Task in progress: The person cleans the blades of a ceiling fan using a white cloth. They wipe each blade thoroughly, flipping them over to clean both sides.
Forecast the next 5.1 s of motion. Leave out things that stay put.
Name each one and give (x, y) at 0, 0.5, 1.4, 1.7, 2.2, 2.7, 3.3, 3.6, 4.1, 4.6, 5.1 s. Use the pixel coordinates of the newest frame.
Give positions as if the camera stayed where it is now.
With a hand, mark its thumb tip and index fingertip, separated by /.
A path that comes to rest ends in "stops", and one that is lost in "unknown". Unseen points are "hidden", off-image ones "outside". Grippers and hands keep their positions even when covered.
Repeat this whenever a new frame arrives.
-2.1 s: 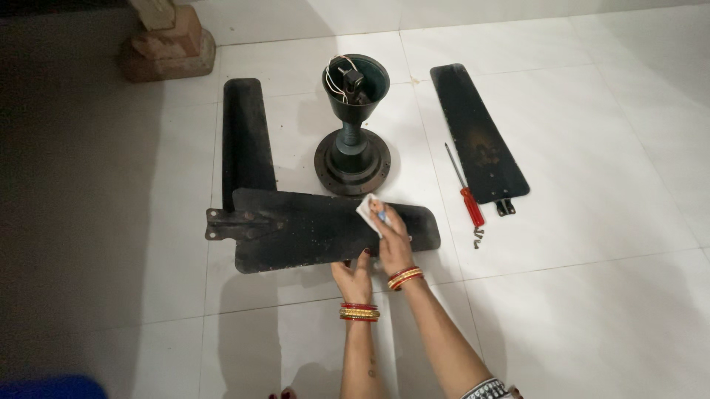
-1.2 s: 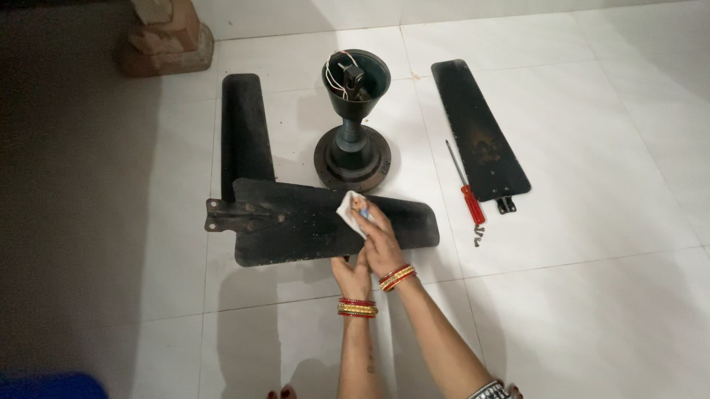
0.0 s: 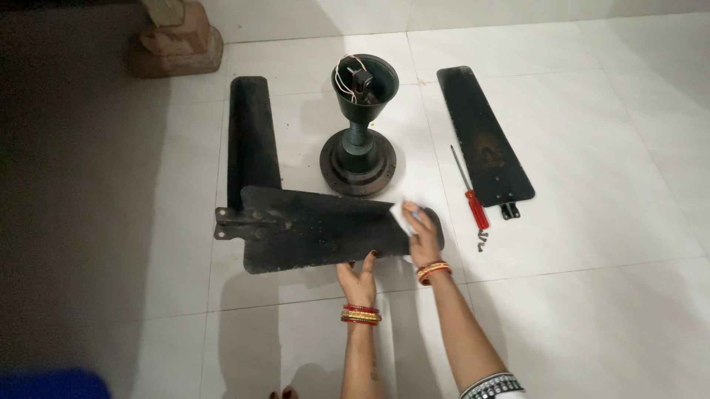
black fan blade: (333, 228) (332, 225) (332, 236) (339, 246) (336, 242) (385, 199) (499, 193) (480, 186) (501, 140) (495, 129) (492, 123)
white cloth: (402, 215) (352, 217) (345, 220) (351, 220) (335, 219) (413, 208) (535, 192) (519, 218) (534, 193) (533, 170) (534, 159)
left hand: (373, 254)/(355, 244) (371, 252)/(354, 239) (330, 253)/(342, 248) (328, 258)/(343, 280) (343, 252)/(361, 257) (408, 237)/(405, 223) (446, 204)/(468, 182) (426, 194)/(444, 176) (454, 191)/(455, 187) (468, 194)/(472, 181) (467, 187)/(465, 176)
right hand: (418, 238)/(402, 208) (376, 244)/(358, 218) (370, 242)/(349, 219) (371, 240)/(352, 218) (360, 241)/(339, 216) (414, 202)/(421, 167) (557, 214)/(539, 202) (511, 235)/(504, 223) (519, 196)/(518, 189) (523, 172)/(523, 167) (529, 162)/(533, 162)

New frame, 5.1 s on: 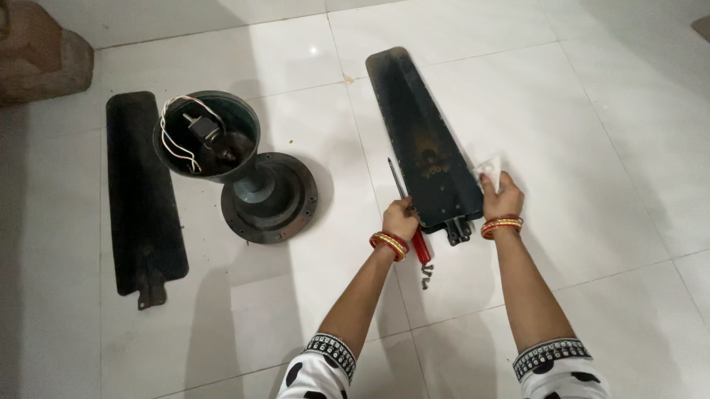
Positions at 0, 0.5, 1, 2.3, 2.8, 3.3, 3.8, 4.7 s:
black fan blade: (425, 146) (421, 144) (395, 184) stops
black fan blade: (144, 197) (144, 197) (144, 197) (147, 188) (185, 127) (325, 166) (349, 239) (269, 262)
white cloth: (489, 173) (497, 186) (336, 246) (160, 262) (157, 277) (157, 348) (192, 359) (200, 361)
left hand: (412, 212)/(409, 196) (417, 224)/(416, 197) (299, 261)/(300, 238) (177, 285)/(164, 284) (163, 307)/(146, 299) (138, 328)/(122, 335) (153, 333)/(147, 334) (66, 359)/(79, 304)
right hand: (484, 177)/(489, 176) (492, 190)/(501, 177) (335, 253)/(341, 239) (172, 285)/(167, 249) (162, 305)/(170, 258) (126, 368)/(177, 284) (232, 332)/(236, 302) (203, 331)/(197, 306)

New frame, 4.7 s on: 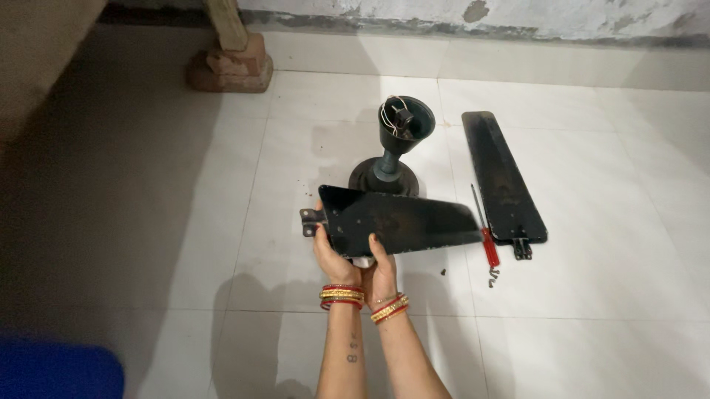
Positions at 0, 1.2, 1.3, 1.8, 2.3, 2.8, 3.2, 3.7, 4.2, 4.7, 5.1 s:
black fan blade: (396, 224) (383, 231) (383, 229) (393, 234) (380, 234) (386, 238) (401, 243) (390, 245) stops
white cloth: (363, 263) (319, 202) (322, 190) (322, 213) (312, 253) (294, 229) (362, 211) (321, 232) (331, 232) (397, 221) (321, 240)
left hand: (318, 226)/(322, 201) (276, 245)/(305, 210) (277, 244)/(306, 209) (283, 246)/(312, 209) (276, 241)/(308, 218) (283, 251)/(312, 219) (289, 253)/(318, 217) (285, 260)/(314, 228) (285, 259)/(311, 226) (289, 259)/(319, 225) (287, 263)/(310, 237)
right hand: (374, 241)/(365, 230) (329, 220)/(318, 199) (331, 208)/(321, 187) (337, 227)/(319, 214) (340, 280)/(314, 265) (322, 263)/(297, 245) (370, 234)/(364, 208) (340, 252)/(328, 229) (350, 252)/(343, 228) (405, 243)/(403, 216) (344, 261)/(331, 236)

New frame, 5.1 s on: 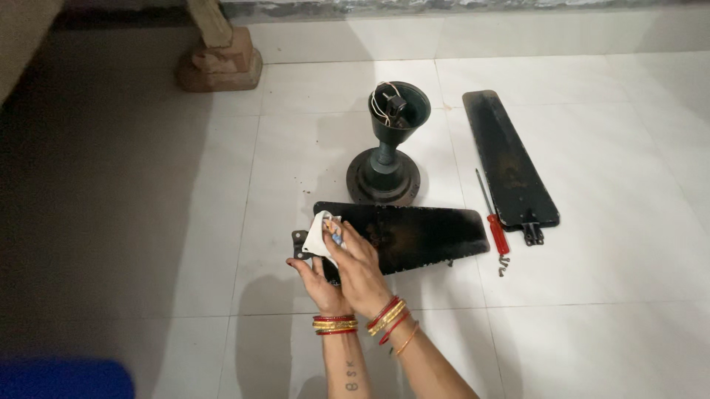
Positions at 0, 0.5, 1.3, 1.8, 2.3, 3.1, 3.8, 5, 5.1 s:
white cloth: (318, 235) (394, 216) (397, 221) (348, 230) (339, 231) (344, 225) (396, 219) (341, 229) (367, 223)
left hand: (286, 261)/(309, 231) (289, 259)/(317, 224) (290, 262)/(317, 224) (291, 262)/(318, 227) (291, 264)/(319, 227) (291, 264)/(320, 227) (299, 257)/(316, 227) (340, 249)/(320, 231) (339, 250)/(319, 233)
right hand: (344, 255)/(328, 231) (404, 235)/(400, 205) (408, 236)/(400, 209) (371, 256)/(354, 226) (353, 242)/(343, 226) (358, 237)/(348, 215) (410, 238)/(400, 212) (367, 250)/(348, 224) (387, 244)/(372, 217)

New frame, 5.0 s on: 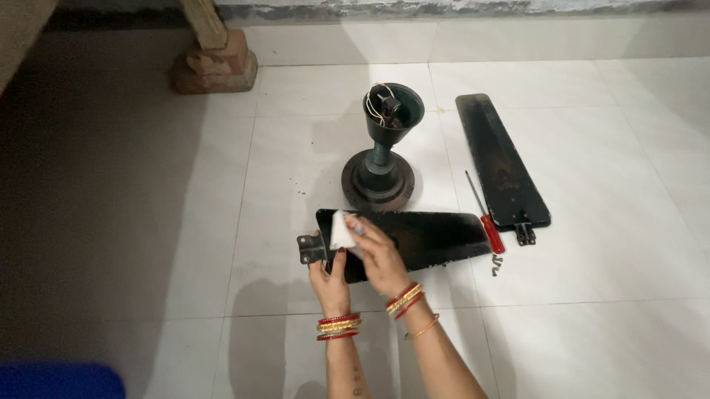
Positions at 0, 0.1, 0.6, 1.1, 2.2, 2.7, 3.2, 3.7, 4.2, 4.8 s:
black fan blade: (401, 241) (407, 242) (400, 243) (393, 246) (400, 241) (389, 244) (417, 241) (401, 241) (417, 240) (396, 244)
white cloth: (342, 231) (367, 225) (333, 234) (393, 225) (331, 237) (376, 224) (368, 224) (327, 238) (379, 225) (391, 224)
left hand: (341, 250)/(321, 232) (340, 251)/(320, 234) (338, 252)/(333, 241) (335, 254)/(331, 247) (328, 253)/(335, 248) (335, 251)/(336, 248) (331, 251)/(334, 248) (328, 253)/(331, 244) (338, 252)/(331, 241) (336, 251)/(338, 246)
right hand: (368, 251)/(349, 226) (387, 246)/(373, 219) (361, 260)/(340, 235) (407, 246)/(396, 222) (359, 259)/(339, 238) (392, 243)/(380, 221) (389, 242)/(374, 217) (358, 261)/(336, 240) (396, 246)/(382, 223) (409, 246)/(392, 221)

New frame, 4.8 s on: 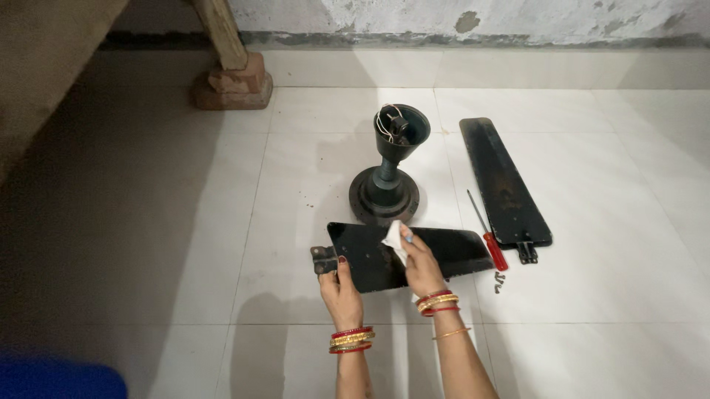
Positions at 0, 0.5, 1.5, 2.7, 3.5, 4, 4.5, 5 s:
black fan blade: (399, 256) (406, 253) (414, 253) (406, 251) (407, 252) (398, 256) (405, 252) (415, 251)
white cloth: (395, 237) (334, 243) (365, 239) (344, 238) (348, 242) (396, 236) (334, 237) (367, 237)
left hand: (341, 262)/(343, 258) (338, 262)/(337, 254) (342, 259)/(344, 258) (339, 260)/(339, 252) (336, 260)/(330, 247) (340, 260)/(344, 258) stops
right hand: (412, 259)/(396, 234) (360, 267)/(342, 242) (389, 259)/(369, 235) (372, 264)/(351, 245) (375, 267)/(355, 234) (405, 255)/(400, 230) (360, 269)/(348, 246) (381, 266)/(372, 240)

